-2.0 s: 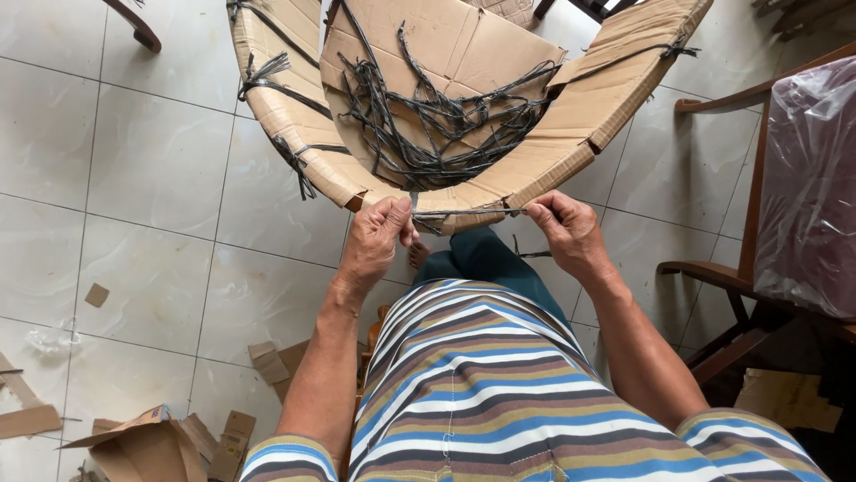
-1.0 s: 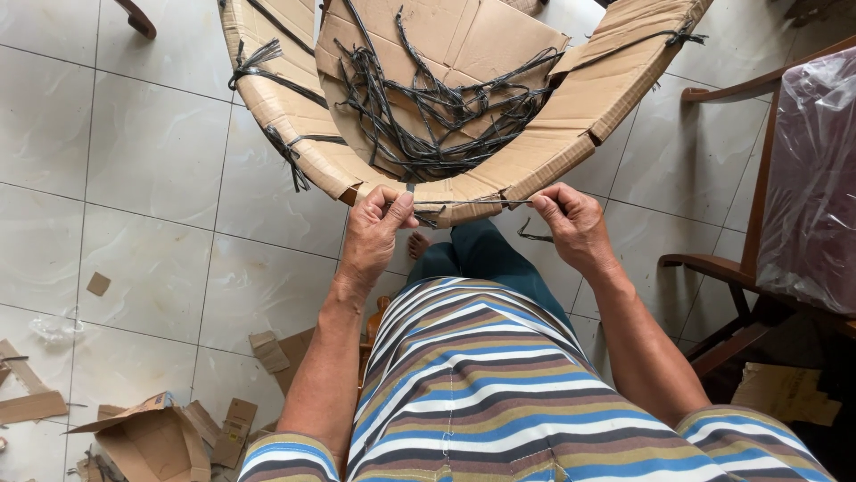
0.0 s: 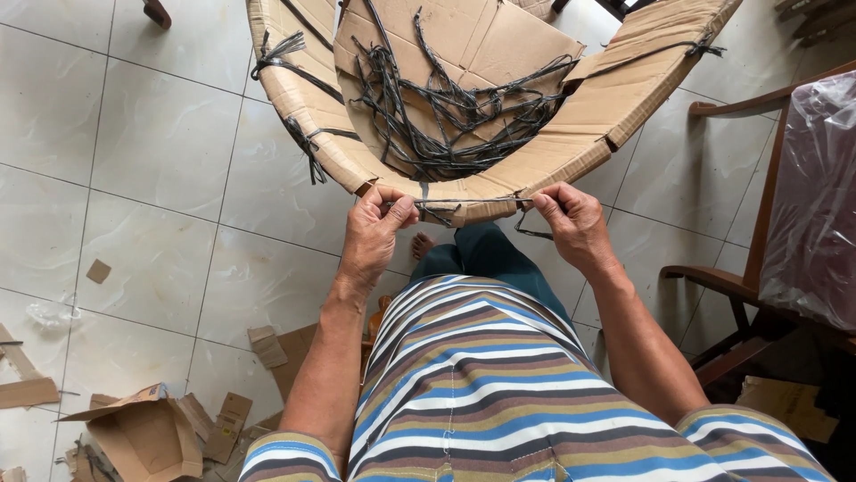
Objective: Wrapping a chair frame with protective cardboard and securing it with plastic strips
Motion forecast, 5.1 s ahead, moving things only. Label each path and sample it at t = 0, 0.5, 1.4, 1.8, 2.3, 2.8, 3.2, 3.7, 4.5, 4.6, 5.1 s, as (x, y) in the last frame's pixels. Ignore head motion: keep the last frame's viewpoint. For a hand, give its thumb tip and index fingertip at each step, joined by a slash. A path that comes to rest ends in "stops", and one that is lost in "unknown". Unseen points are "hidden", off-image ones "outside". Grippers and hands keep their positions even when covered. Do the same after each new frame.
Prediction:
black plastic strip: (490, 199) (485, 201) (509, 182) (546, 156) (564, 166) (535, 167) (596, 194) (657, 215) (579, 167) (570, 161) (527, 135)
left hand: (412, 194)/(410, 201) (399, 184)/(408, 222) (408, 175)/(415, 198) (448, 146)/(459, 179) (460, 147)/(459, 157) (528, 146)/(524, 158) (505, 152)/(505, 182) (538, 141)/(533, 143) (552, 117)/(546, 137) (549, 118)/(544, 139) (542, 135)/(531, 152)
right hand: (535, 192)/(529, 203) (533, 192)/(527, 202) (562, 174)/(558, 185) (611, 148)/(608, 158) (660, 163)/(658, 166) (550, 176)/(536, 159) (636, 204)/(623, 208) (653, 198)/(650, 204) (598, 168)/(591, 175) (615, 169)/(607, 175) (589, 173)/(581, 179)

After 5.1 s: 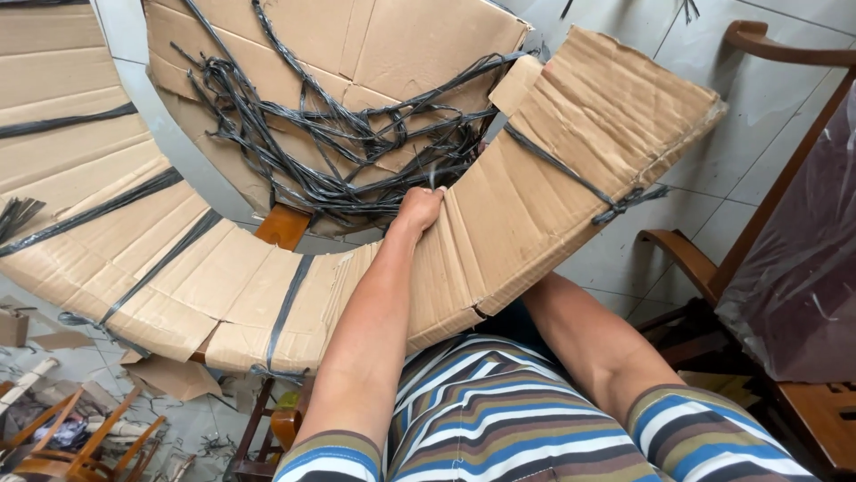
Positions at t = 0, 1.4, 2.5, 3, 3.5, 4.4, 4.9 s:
black plastic strip: (433, 178) (462, 363) (462, 360) (447, 342) (444, 337) (440, 326) (449, 372)
left hand: (447, 188)/(440, 198) (463, 368)/(458, 349) (455, 350)/(451, 340) (453, 331)/(447, 331) (461, 319)/(451, 325) (414, 319)/(403, 312) (442, 356)/(445, 350)
right hand: (507, 233)/(502, 233) (463, 399)/(467, 396) (480, 375)/(477, 374) (453, 376)/(455, 362) (441, 376)/(440, 371) (468, 349)/(466, 349) (467, 380)/(464, 381)

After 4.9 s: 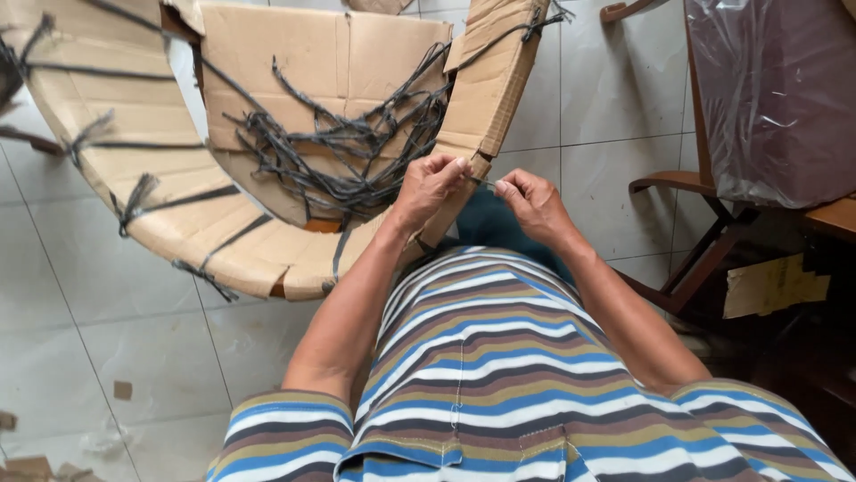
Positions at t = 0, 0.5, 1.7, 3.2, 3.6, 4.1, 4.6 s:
black plastic strip: (481, 182) (462, 161) stops
left hand: (469, 160)/(471, 165) (484, 173)/(482, 172) (467, 157)/(463, 158) (470, 180)/(460, 160) (473, 182)/(464, 162) (468, 179)/(461, 163) (469, 170)/(470, 174)
right hand: (497, 179)/(497, 191) (482, 161)/(473, 153) (480, 177)/(476, 165) (477, 170)/(471, 165) (480, 169)/(474, 163) (480, 173)/(472, 169) (477, 176)/(471, 173)

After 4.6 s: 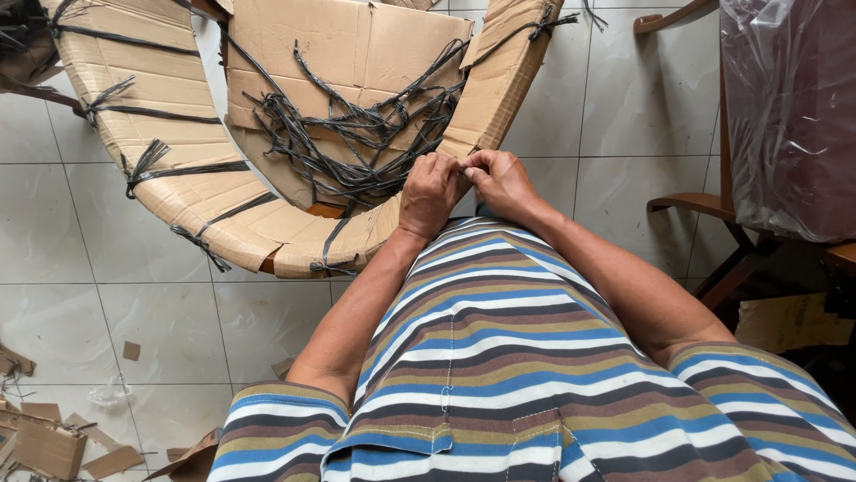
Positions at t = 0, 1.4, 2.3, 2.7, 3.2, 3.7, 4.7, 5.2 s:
black plastic strip: hidden hidden hidden hidden hidden (425, 91) (367, 117) (383, 179)
left hand: (457, 166)/(456, 170) (447, 176)/(446, 177) (446, 196)/(430, 186) (397, 208)/(377, 213) (375, 206)/(361, 204) (366, 204)/(357, 205) (375, 204)/(362, 203) (306, 165)/(318, 167)
right hand: (465, 173)/(460, 170) (478, 181)/(483, 173) (490, 192)/(496, 180) (462, 88)/(454, 82) (409, 62)/(410, 62) (438, 91)/(438, 84) (374, 121)/(358, 115) (414, 179)/(404, 174)

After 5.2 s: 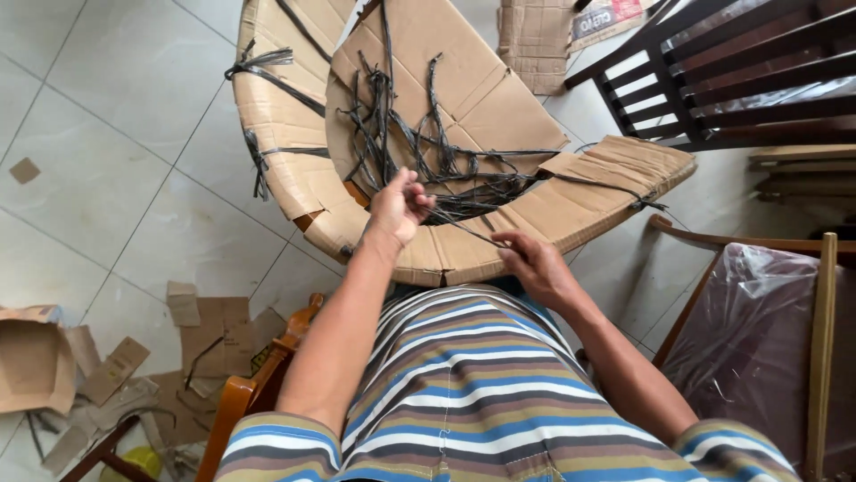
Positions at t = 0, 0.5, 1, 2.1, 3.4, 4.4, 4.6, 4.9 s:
black plastic strip: (468, 230) (480, 242) (478, 212) (515, 232) (542, 271) (623, 299) (596, 305) (569, 258)
left hand: (405, 168)/(414, 178) (401, 158)/(418, 173) (338, 141)/(363, 151) (350, 153)/(367, 172) (548, 259)/(531, 270) (524, 202)/(516, 201) (535, 197)/(523, 202) (531, 191)/(522, 205)
right hand: (503, 254)/(494, 242) (549, 269)/(545, 267) (596, 254)/(590, 264) (686, 286)/(672, 294) (563, 294)/(593, 256) (606, 309)/(602, 310) (568, 269)/(560, 272) (554, 261)/(545, 265)

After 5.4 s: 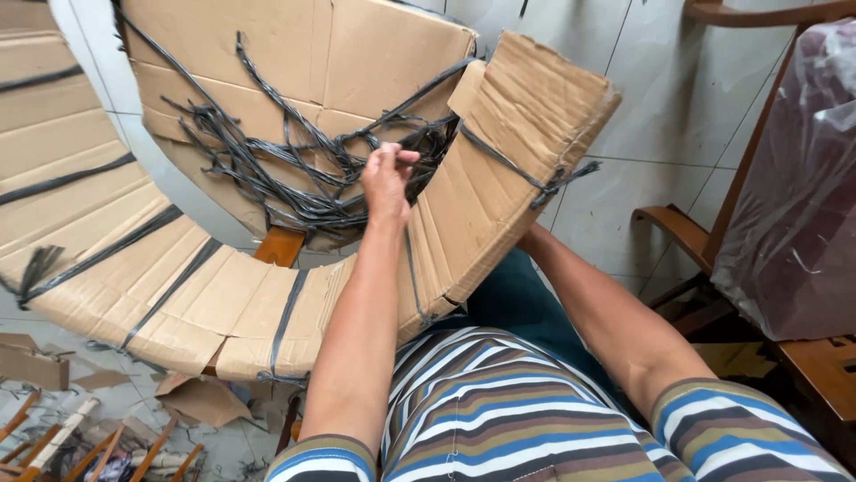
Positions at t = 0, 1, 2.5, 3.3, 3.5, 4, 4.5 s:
black plastic strip: (415, 163) (484, 280) (455, 301) (462, 294) (467, 297) (470, 290) (490, 320)
left hand: (392, 145)/(400, 148) (480, 277)/(484, 271) (449, 301)/(452, 271) (441, 290)/(442, 292) (450, 288)/(449, 291) (443, 283)/(443, 289) (487, 315)/(485, 307)
right hand: (513, 217)/(506, 229) (488, 316)/(498, 327) (461, 306)/(458, 297) (493, 309)/(492, 305) (491, 322)/(494, 317) (525, 295)/(515, 286) (505, 327)/(502, 327)

